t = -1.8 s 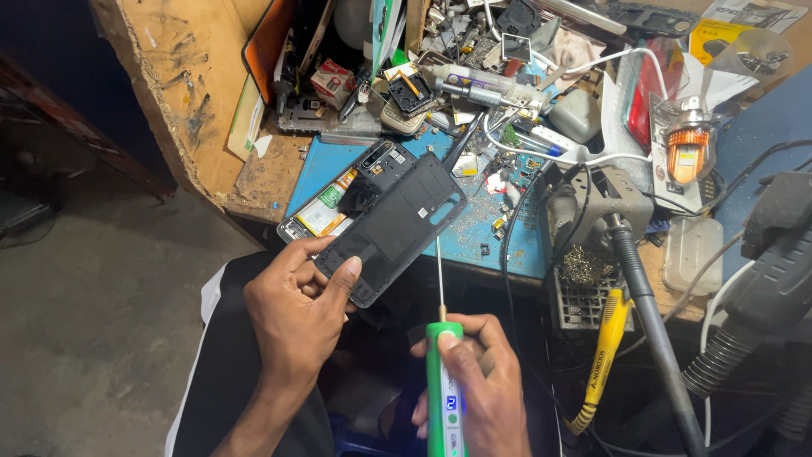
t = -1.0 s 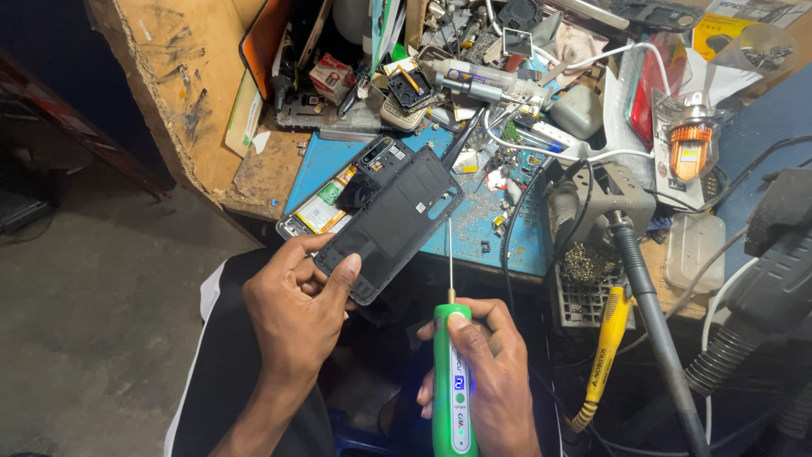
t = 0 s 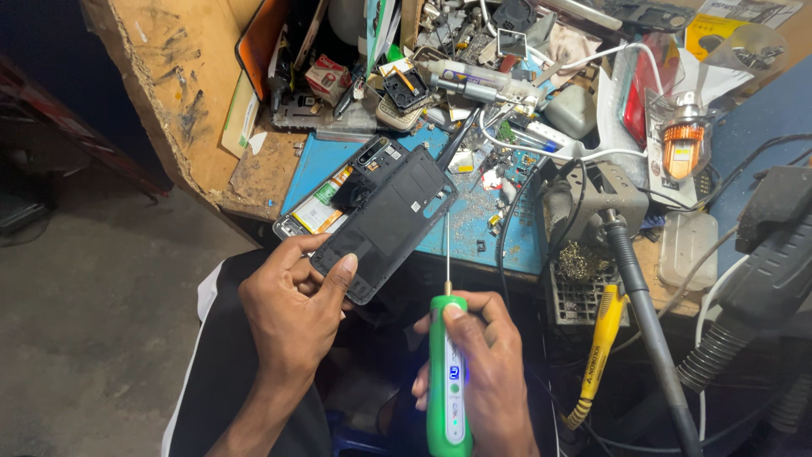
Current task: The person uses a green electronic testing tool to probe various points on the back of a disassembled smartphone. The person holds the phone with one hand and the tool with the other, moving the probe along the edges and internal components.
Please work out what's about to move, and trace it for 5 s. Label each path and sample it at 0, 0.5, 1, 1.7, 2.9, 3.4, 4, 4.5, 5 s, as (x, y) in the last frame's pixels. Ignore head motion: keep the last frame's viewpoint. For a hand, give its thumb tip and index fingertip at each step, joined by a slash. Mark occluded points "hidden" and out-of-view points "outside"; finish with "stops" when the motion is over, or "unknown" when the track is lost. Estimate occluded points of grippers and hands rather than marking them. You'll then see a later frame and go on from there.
green electronic probe tool: (449, 362) (443, 373) (433, 389) (408, 407) (390, 385) (398, 391) (441, 399) (408, 383) (404, 374)
black phone back cover: (384, 223) (385, 223) (387, 225) (390, 232) (385, 244) stops
left hand: (353, 261)/(333, 242) (354, 259)/(334, 239) (354, 258)/(335, 240) (340, 247)/(328, 211) (336, 236)/(325, 246) (318, 199)/(319, 207) (309, 163)/(293, 148) (328, 264)/(301, 231) (333, 260)/(317, 233)
right hand: (454, 307)/(444, 307) (445, 316)/(438, 310) (435, 332)/(435, 322) (388, 366)/(403, 330) (359, 377)/(378, 331) (378, 382)/(397, 335) (426, 367)/(439, 325) (383, 342)/(397, 299) (383, 335)/(392, 311)

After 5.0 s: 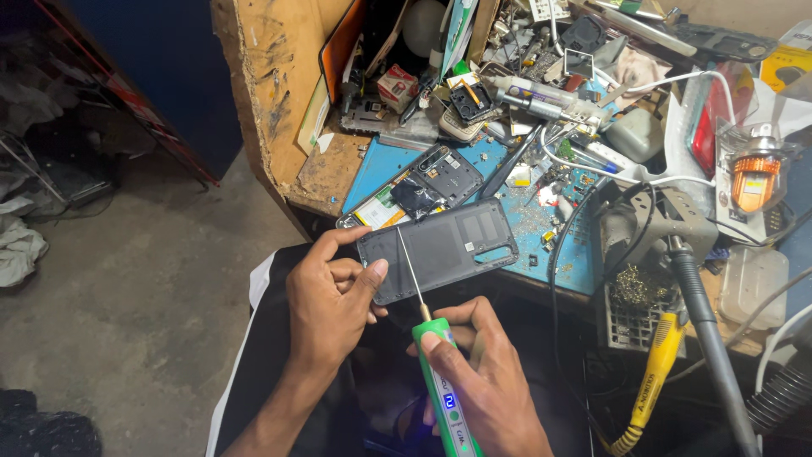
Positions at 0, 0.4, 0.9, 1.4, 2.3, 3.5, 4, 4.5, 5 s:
green electronic probe tool: (445, 383) (438, 388) (434, 390) (441, 387) (446, 383) (431, 386) (426, 391) (423, 394) (428, 387)
right hand: (429, 341)/(436, 319) (422, 344)/(429, 324) (415, 345)/(424, 331) (425, 339)/(433, 322) (429, 328)/(438, 325) (411, 338)/(420, 330) (404, 343)/(413, 332) (398, 346)/(410, 335) (409, 339)/(417, 329)

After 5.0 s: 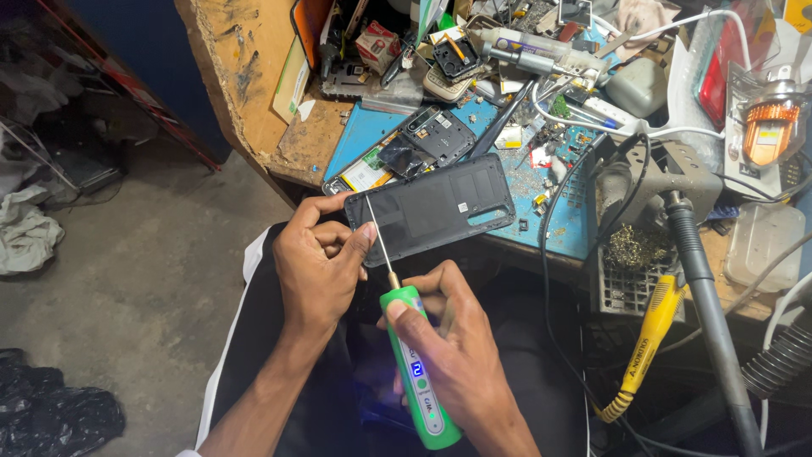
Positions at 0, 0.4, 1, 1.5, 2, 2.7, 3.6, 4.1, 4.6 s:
green electronic probe tool: (415, 354) (418, 354) (422, 354) (430, 343) (435, 327) (430, 326) (422, 331) (428, 328) (429, 327)
black phone back cover: (430, 209) (430, 209) (432, 207) (431, 203) (438, 196) stops
left hand: (374, 226)/(352, 202) (375, 225)/(352, 203) (377, 224)/(354, 203) (377, 217)/(353, 197) (384, 204)/(360, 184) stops
right hand: (392, 306)/(406, 298) (398, 305)/(412, 297) (404, 304)/(419, 296) (412, 291)/(427, 287) (420, 276)/(431, 276) (414, 275)/(426, 275) (404, 281)/(418, 279) (414, 277)/(426, 275) (412, 276)/(426, 275)

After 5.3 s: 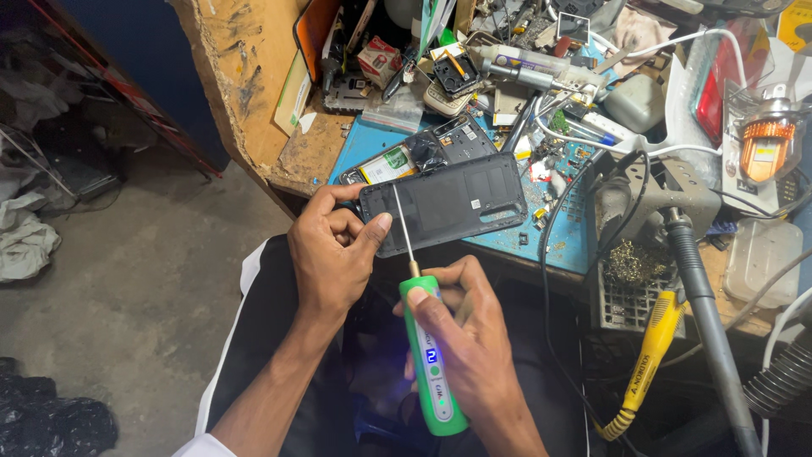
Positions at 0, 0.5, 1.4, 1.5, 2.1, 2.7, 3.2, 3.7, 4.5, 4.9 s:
green electronic probe tool: (430, 341) (439, 338) (440, 338) (438, 337) (435, 340) (424, 345) (423, 344) (418, 344) stops
right hand: (415, 290)/(427, 287) (427, 287)/(435, 286) (428, 287)/(437, 286) (426, 288)/(437, 287) (425, 288)/(435, 288) (412, 293)/(424, 291) (407, 293)/(418, 290) (400, 293)/(412, 292) (397, 295)/(409, 293) (395, 298)/(408, 295)

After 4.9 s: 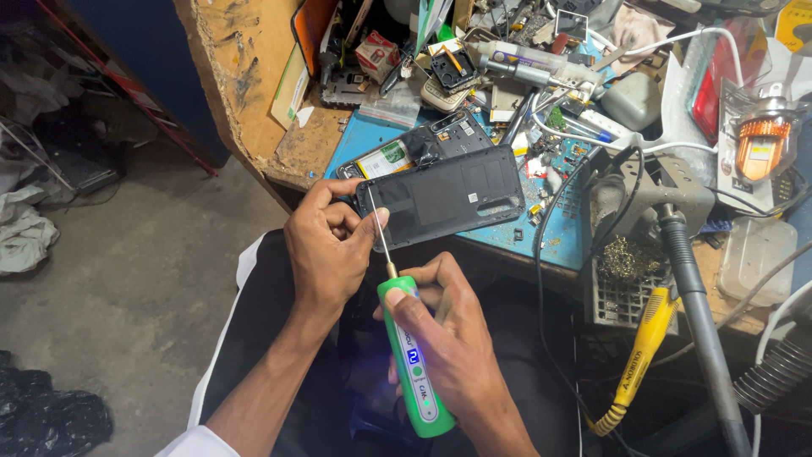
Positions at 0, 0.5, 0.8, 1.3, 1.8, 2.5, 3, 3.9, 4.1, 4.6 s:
green electronic probe tool: (411, 341) (411, 342) (409, 342) (410, 346) (419, 343) (414, 343) (414, 344) (441, 323) (440, 307) (457, 295)
left hand: (385, 209)/(361, 191) (385, 210)/(361, 190) (385, 209)/(361, 189) (385, 209)/(362, 190) (387, 210)/(362, 190) (386, 210)/(363, 191) (385, 210)/(362, 191) (385, 212)/(362, 184) (380, 208)/(362, 182) (384, 182)/(376, 171)
right hand: (393, 292)/(405, 290) (392, 291)/(404, 291) (390, 293)/(403, 291) (392, 293)/(405, 291) (400, 289)/(413, 289) (395, 291)/(412, 291) (394, 294)/(410, 293) (428, 274)/(440, 263) (426, 264)/(440, 222) (440, 256)/(441, 219)

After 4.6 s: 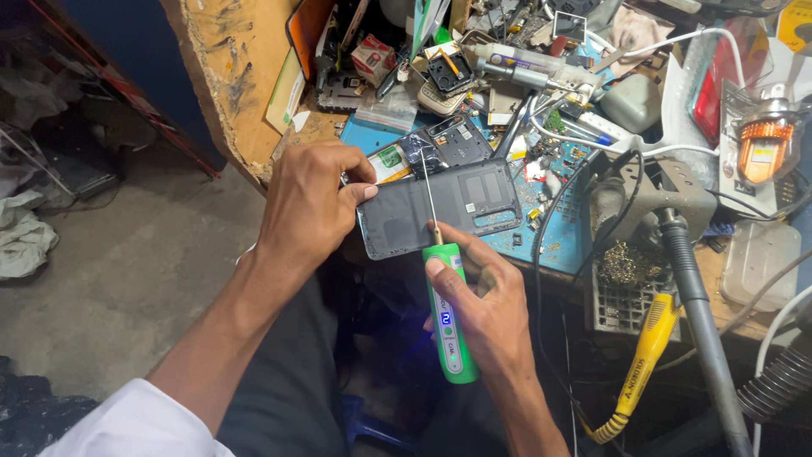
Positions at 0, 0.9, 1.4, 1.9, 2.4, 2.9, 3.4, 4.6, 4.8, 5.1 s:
green electronic probe tool: (448, 303) (453, 300) (466, 297) (468, 298) (465, 298) (465, 299) (467, 292) (468, 313) stops
black phone back cover: (436, 209) (441, 209) (443, 207) (444, 208) (444, 206) (444, 207) (445, 207) (446, 188) stops
left hand: (375, 189)/(366, 178) (384, 181)/(367, 196) (415, 312)/(408, 288) (370, 195)/(359, 178) (390, 193)/(368, 163) (388, 191)/(365, 160) (401, 211)/(370, 165) (409, 190)/(384, 161) stops
right hand: (430, 264)/(433, 226) (442, 258)/(433, 226) (455, 254)/(441, 222) (455, 257)/(441, 222) (454, 258)/(442, 222) (456, 255)/(439, 223) (462, 244)/(441, 221) (461, 265)/(452, 235) stops

